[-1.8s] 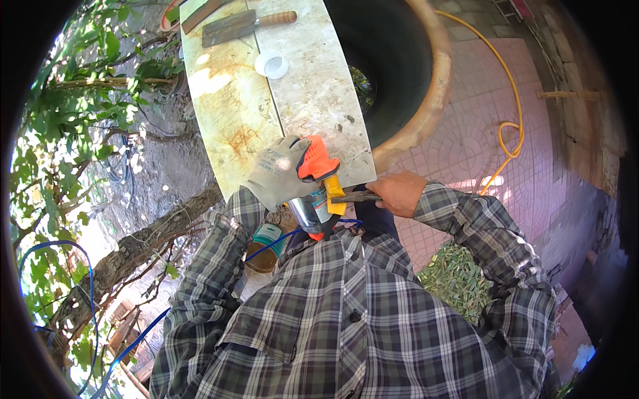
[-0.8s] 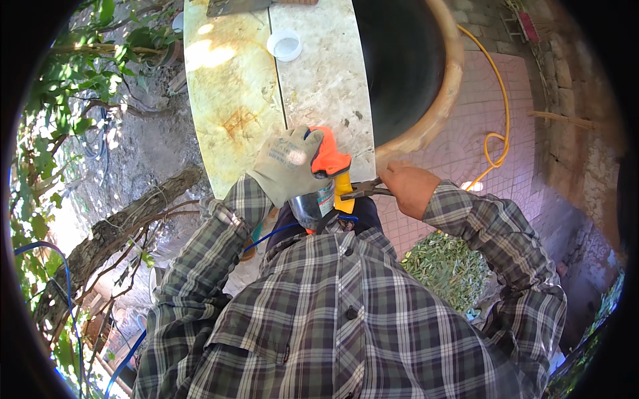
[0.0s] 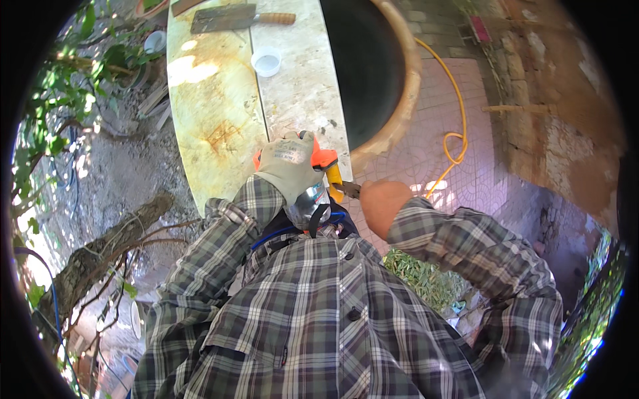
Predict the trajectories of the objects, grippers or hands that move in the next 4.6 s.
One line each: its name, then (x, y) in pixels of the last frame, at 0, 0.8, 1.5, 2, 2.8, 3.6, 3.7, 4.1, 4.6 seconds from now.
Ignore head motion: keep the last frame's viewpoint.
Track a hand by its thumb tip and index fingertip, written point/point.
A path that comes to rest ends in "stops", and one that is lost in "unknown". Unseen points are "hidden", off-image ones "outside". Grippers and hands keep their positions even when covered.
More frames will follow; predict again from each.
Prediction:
orange and silver water pump with yellow outlet: (309, 188) (312, 191) (306, 191) (310, 188) (310, 192) (315, 195) (317, 193) (321, 193) (314, 190)
metal pliers: (350, 190) (355, 201) (345, 217) (346, 216) (346, 216) (368, 197) (370, 193) (363, 207) (357, 210)
left hand: (316, 172)/(303, 143) (324, 179)/(312, 139) (312, 190)/(304, 149) (315, 186)/(303, 140) (316, 184)/(313, 146) (328, 185)/(315, 147) (328, 183)/(314, 146) (329, 185)/(314, 146) (324, 181)/(315, 144)
right hand: (373, 205)/(373, 197) (375, 225)/(378, 213) (353, 238)/(347, 243) (342, 237)/(342, 237) (344, 240)/(344, 237) (395, 218)/(396, 215) (396, 216)/(396, 214) (380, 226)/(374, 228) (366, 239)/(358, 231)

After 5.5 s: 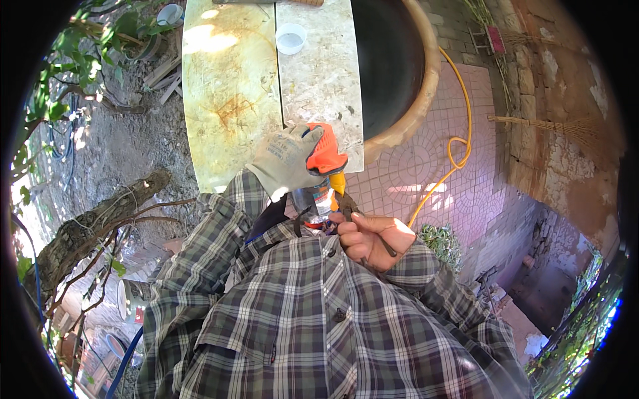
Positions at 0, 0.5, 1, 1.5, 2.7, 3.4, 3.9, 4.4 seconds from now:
orange and silver water pump with yellow outlet: (315, 178) (323, 187) (324, 187) (324, 185) (312, 174) (317, 174) (312, 176) (302, 170)
metal pliers: (348, 207) (362, 216) (361, 216) (363, 215) (357, 193) (359, 193) (365, 218) (338, 206)
left hand: (319, 177)/(317, 129) (336, 190)/(334, 144) (335, 190)/(334, 143) (336, 185)/(336, 143) (326, 159)/(317, 135) (328, 165)/(322, 137) (322, 169)/(319, 133) (309, 164)/(312, 128)
right hand: (355, 215)/(331, 219) (363, 243)/(362, 236) (361, 238)/(363, 230) (365, 241)/(367, 245) (375, 211)/(372, 203) (380, 214)/(377, 204) (368, 246)/(357, 232) (349, 234)/(322, 234)

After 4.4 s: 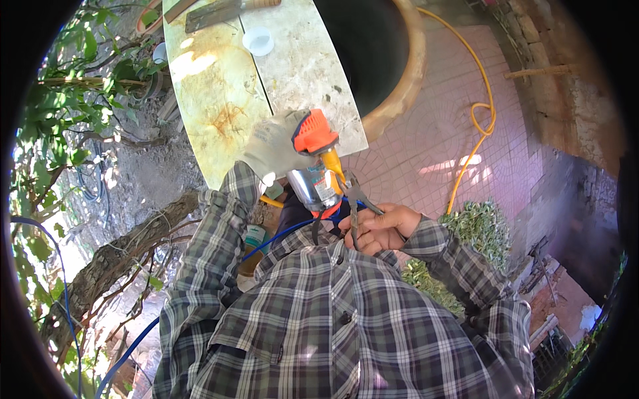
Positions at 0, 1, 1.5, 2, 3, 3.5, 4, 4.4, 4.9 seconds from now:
orange and silver water pump with yellow outlet: (313, 166) (317, 163) (316, 158) (312, 160) (288, 153) (293, 154) (302, 154) (319, 151) (309, 148)
metal pliers: (354, 196) (351, 183) (351, 184) (345, 190) (320, 182) (319, 177) (325, 176) (353, 166) (338, 158)
left hand: (318, 158)/(314, 122) (314, 151)/(309, 124) (322, 146)/(313, 122) (314, 147)/(307, 121) (287, 141)/(286, 110) (295, 142)/(286, 116) (300, 144)/(290, 106) (330, 131)/(319, 94) (326, 125)/(313, 95)
right hand: (369, 223)/(344, 228) (348, 211)/(348, 206) (355, 211)/(350, 209) (341, 215)/(332, 209) (317, 200)/(304, 203) (313, 197)/(315, 200) (318, 194)/(321, 189) (351, 185)/(356, 195) (332, 178)/(332, 186)

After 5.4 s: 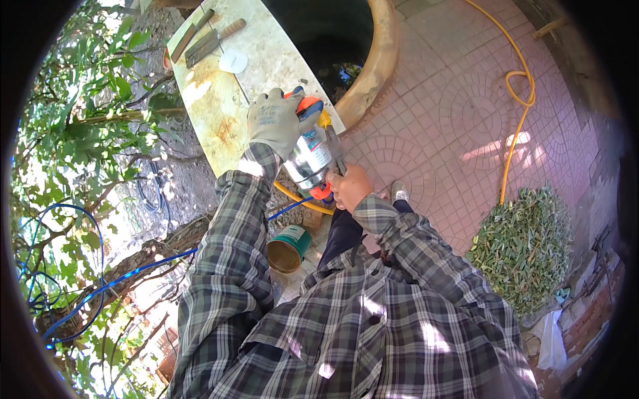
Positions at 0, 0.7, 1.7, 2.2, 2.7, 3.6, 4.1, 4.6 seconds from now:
orange and silver water pump with yellow outlet: (309, 146) (308, 147) (299, 152) (295, 158) (283, 163) (303, 161) (323, 152) (312, 152)
metal pliers: (336, 153) (337, 159) (359, 157) (342, 156) (328, 170) (353, 164) (361, 137) (334, 153)
left hand: (316, 116)/(301, 94) (315, 119)/(299, 95) (294, 150)/(279, 107) (287, 151)/(275, 112) (289, 174)/(271, 118) (304, 157)/(300, 118) (332, 130)/(314, 99) (318, 137)/(303, 104)
right hand: (328, 173)/(331, 176) (332, 183)/(332, 186) (372, 178)/(361, 166) (373, 153)/(343, 146) (354, 161)/(333, 155) (377, 158)/(368, 151) (386, 142)/(390, 139) (348, 181)/(367, 171)

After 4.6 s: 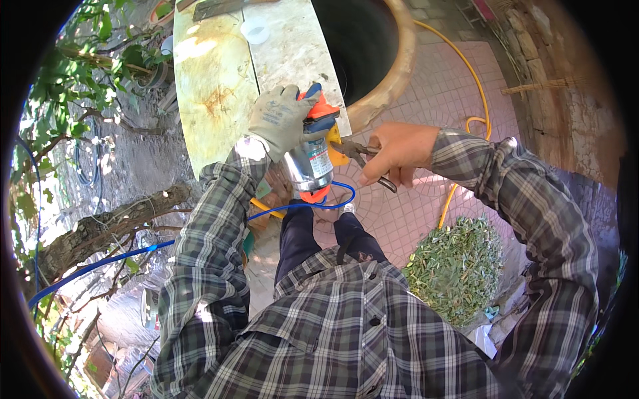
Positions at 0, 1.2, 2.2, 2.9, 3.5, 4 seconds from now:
orange and silver water pump with yellow outlet: (310, 147) (339, 155) (321, 148) (305, 145) (304, 152) (306, 158)
metal pliers: (355, 152) (363, 169) (342, 169) (323, 179) (356, 160) (351, 176)
left hand: (321, 133)/(314, 96) (364, 137)/(349, 104) (329, 132)/(319, 98) (309, 136)/(301, 90) (294, 158)/(307, 99) (309, 164)/(320, 113)
right hand: (369, 181)/(383, 175) (334, 192)/(340, 188) (324, 195)/(331, 187) (320, 222)/(314, 206) (387, 171)/(360, 152) (378, 172)/(364, 167)

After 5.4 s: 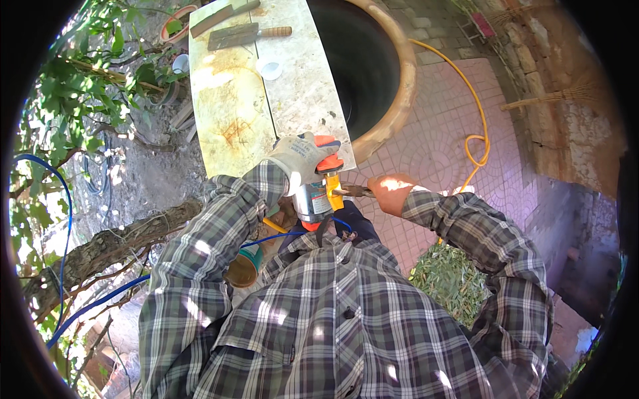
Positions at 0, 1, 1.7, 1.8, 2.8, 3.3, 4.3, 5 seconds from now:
orange and silver water pump with yellow outlet: (313, 186) (301, 168) (308, 178) (309, 178) (305, 174) (307, 172) (316, 161) (313, 162)
metal pliers: (355, 192) (345, 167) (352, 179) (352, 180) (349, 179) (352, 177) (329, 182) (335, 187)
left hand: (322, 179)/(335, 148) (306, 155)/(315, 121) (318, 162)/(311, 130) (318, 162)/(311, 130) (314, 161)/(310, 125) (319, 158)/(314, 125) (323, 149)/(313, 116) (319, 150)/(308, 116)
right hand: (380, 196)/(377, 193) (367, 170)/(364, 169) (370, 179)/(367, 177) (371, 180)/(368, 177) (368, 178)/(367, 176) (377, 176)/(373, 176) (318, 200)/(308, 193) (325, 198)/(321, 203)

